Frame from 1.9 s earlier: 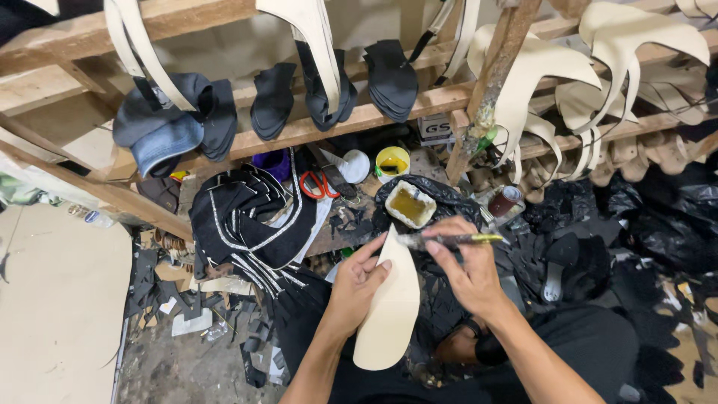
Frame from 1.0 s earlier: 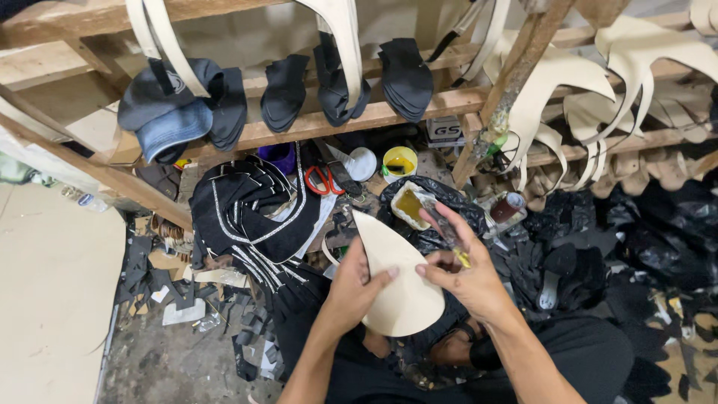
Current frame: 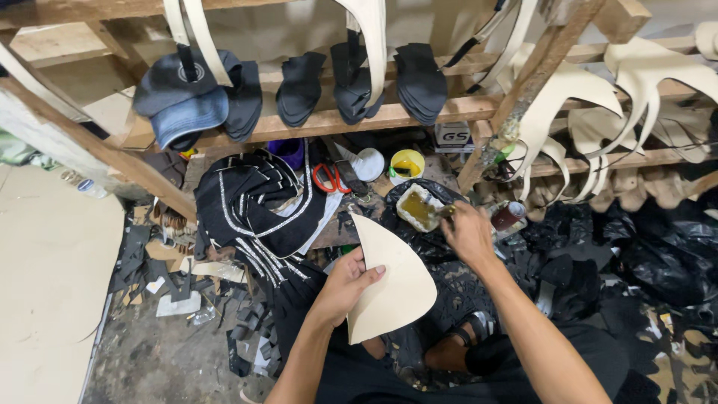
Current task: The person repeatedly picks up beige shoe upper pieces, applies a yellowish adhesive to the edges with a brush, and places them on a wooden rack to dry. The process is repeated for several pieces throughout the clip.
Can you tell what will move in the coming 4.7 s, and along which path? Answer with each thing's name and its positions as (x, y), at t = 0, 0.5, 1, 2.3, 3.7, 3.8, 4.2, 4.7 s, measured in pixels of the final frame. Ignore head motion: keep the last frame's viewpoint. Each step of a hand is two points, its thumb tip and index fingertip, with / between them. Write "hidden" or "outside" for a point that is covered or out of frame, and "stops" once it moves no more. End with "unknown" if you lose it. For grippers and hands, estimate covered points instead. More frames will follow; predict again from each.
glue brush with yellow-tipped handle: (440, 210) (448, 205) (454, 220) (464, 240) (461, 241) (459, 249) (459, 267) (464, 262)
beige shoe upper with strap: (395, 283) (413, 282) (401, 273) (385, 255) (376, 235) (365, 233) (365, 228) (343, 226)
left hand: (384, 269)/(390, 255) (403, 269)/(406, 243) (390, 258)/(394, 242) (384, 263)/(387, 244) (387, 259)/(379, 238) (380, 256)/(373, 235) (384, 256)/(378, 237) (376, 250)/(372, 233)
right hand: (443, 221)/(446, 218) (438, 222)/(438, 213) (442, 234)/(441, 226) (450, 243)/(448, 232) (447, 245)/(445, 233) (448, 251)/(444, 240) (445, 258)/(446, 243) (450, 265)/(444, 254)

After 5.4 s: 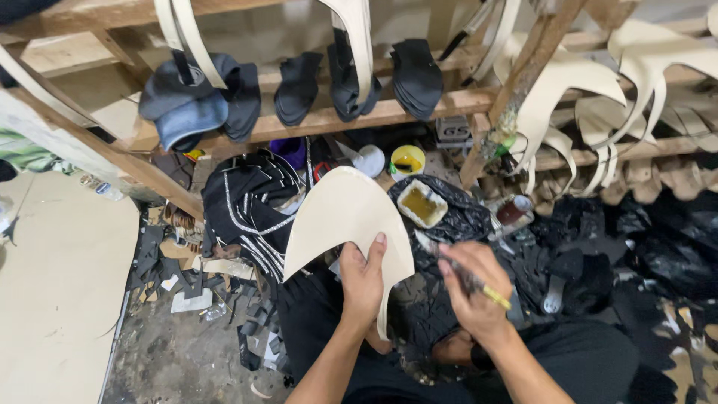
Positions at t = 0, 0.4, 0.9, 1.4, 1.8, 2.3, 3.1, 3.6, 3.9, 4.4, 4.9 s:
glue brush with yellow-tipped handle: (462, 273) (455, 269) (447, 280) (450, 268) (455, 282) (535, 258) (579, 286) (561, 272) (564, 278) (555, 276) (566, 257)
beige shoe upper with strap: (346, 211) (338, 208) (337, 204) (346, 200) (344, 188) (359, 176) (389, 184) (407, 204) (401, 200) (408, 207) (397, 202)
left hand: (381, 238)/(379, 243) (372, 231)/(372, 233) (370, 228)/(371, 235) (355, 214)/(359, 203) (347, 197)/(355, 186) (371, 190)/(386, 177) (444, 203)/(455, 206) (439, 209)/(449, 211) (436, 210)/(446, 209) (437, 214)/(446, 211) (434, 224)/(442, 220)
right hand: (439, 263)/(440, 248) (437, 271)/(433, 260) (430, 276)/(429, 265) (435, 280)/(435, 245) (431, 326)/(449, 253) (491, 293)/(538, 222) (554, 273)/(547, 256) (536, 258)/(527, 247) (537, 265)/(528, 255) (538, 260)/(525, 256) (532, 242)/(524, 230)

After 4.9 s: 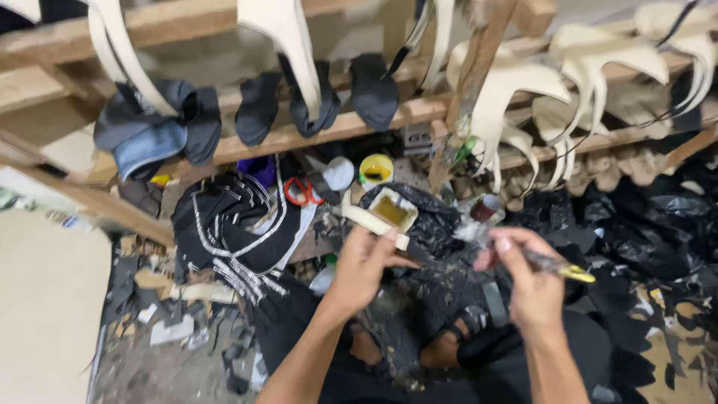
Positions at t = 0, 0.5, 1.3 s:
glue brush with yellow-tipped handle: (524, 254) (489, 237) (612, 266)
beige shoe upper with strap: (359, 214) (414, 261) (473, 55)
left hand: (396, 233)/(404, 229) (445, 289)/(440, 256) (494, 105)/(513, 131)
right hand: (491, 242)/(484, 231) (452, 287)/(487, 201) (557, 278)/(637, 245)

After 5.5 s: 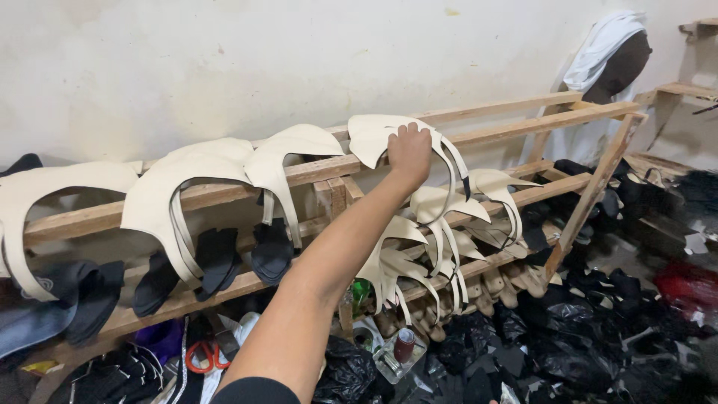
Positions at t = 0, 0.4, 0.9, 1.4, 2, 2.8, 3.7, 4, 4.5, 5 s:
glue brush with yellow-tipped handle: hidden hidden hidden hidden outside outside outside (382, 378) (364, 369) (317, 367)
beige shoe upper with strap: (387, 135) (386, 131) (386, 132) (382, 152) (382, 152) (382, 152) (382, 152) (382, 152) hidden hidden
beige shoe upper with black underside: (118, 376) (118, 376) (118, 376) (118, 376) (118, 376) outside outside outside outside outside
left hand: (421, 146)/(422, 141) (435, 153)/(436, 151) (434, 157)/(443, 136) outside outside outside outside outside outside outside

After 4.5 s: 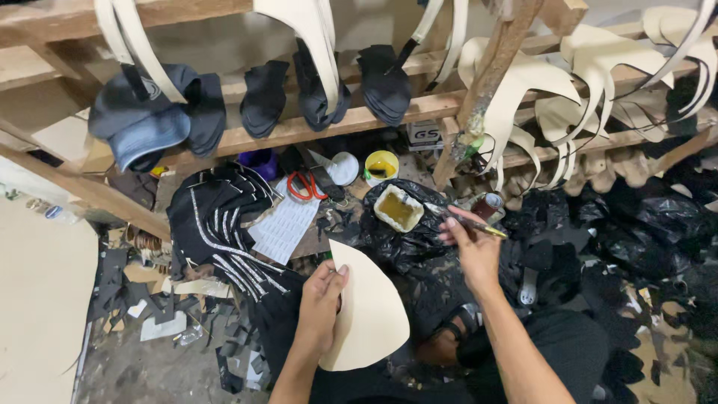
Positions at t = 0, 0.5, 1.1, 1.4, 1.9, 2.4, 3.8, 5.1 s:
glue brush with yellow-tipped handle: (464, 221) (407, 210) (444, 205) (441, 223) (439, 222) (447, 210) (404, 197) (434, 223)
beige shoe upper with black underside: (368, 314) (353, 330) (350, 315) (356, 316) (364, 322) (351, 313) (342, 313) (384, 298)
left hand: (346, 271)/(352, 266) (349, 285)/(356, 275) (366, 267)/(368, 247) (373, 265)/(377, 242) (379, 268)/(381, 243) (356, 266)/(356, 243) (345, 286)/(350, 273) (373, 261)/(379, 244)
right hand: (449, 218)/(451, 209) (404, 216)/(409, 211) (426, 217)/(424, 211) (415, 232)/(412, 225) (413, 232)/(410, 224) (436, 213)/(445, 195) (401, 204)/(406, 200) (423, 236)/(419, 230)

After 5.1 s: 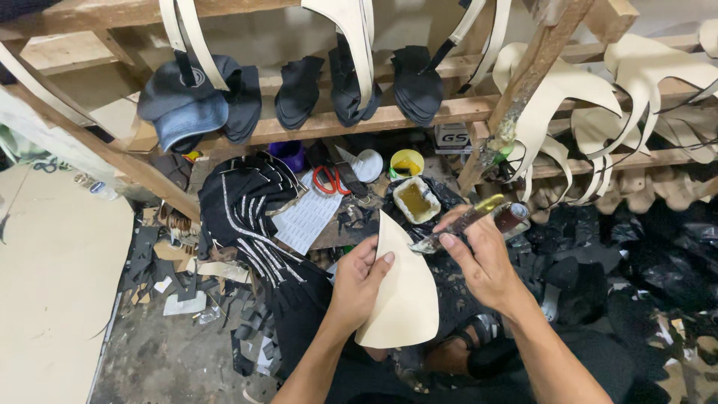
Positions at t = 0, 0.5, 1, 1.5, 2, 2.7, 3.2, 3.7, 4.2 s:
glue brush with yellow-tipped handle: (457, 224) (530, 250) (501, 243) (478, 243) (473, 256) (424, 203) (465, 209) (472, 222) (477, 233)
beige shoe upper with black underside: (403, 286) (394, 267) (404, 281) (387, 270) (379, 263) (339, 266) (364, 252) (375, 246) (361, 237)
left hand: (392, 257)/(399, 242) (369, 242)/(362, 223) (396, 288)/(397, 265) (382, 282)/(388, 259) (375, 271)/(378, 254) (344, 287)/(354, 277) (373, 271)/(379, 263) (383, 270)/(382, 249) (380, 261)/(381, 245)
right hand: (445, 236)/(441, 230) (497, 243)/(497, 230) (468, 247)/(467, 235) (457, 252)/(452, 241) (447, 253)/(448, 242) (422, 211)/(426, 207) (443, 221)/(443, 211) (449, 230)/(447, 219) (458, 241)/(454, 235)

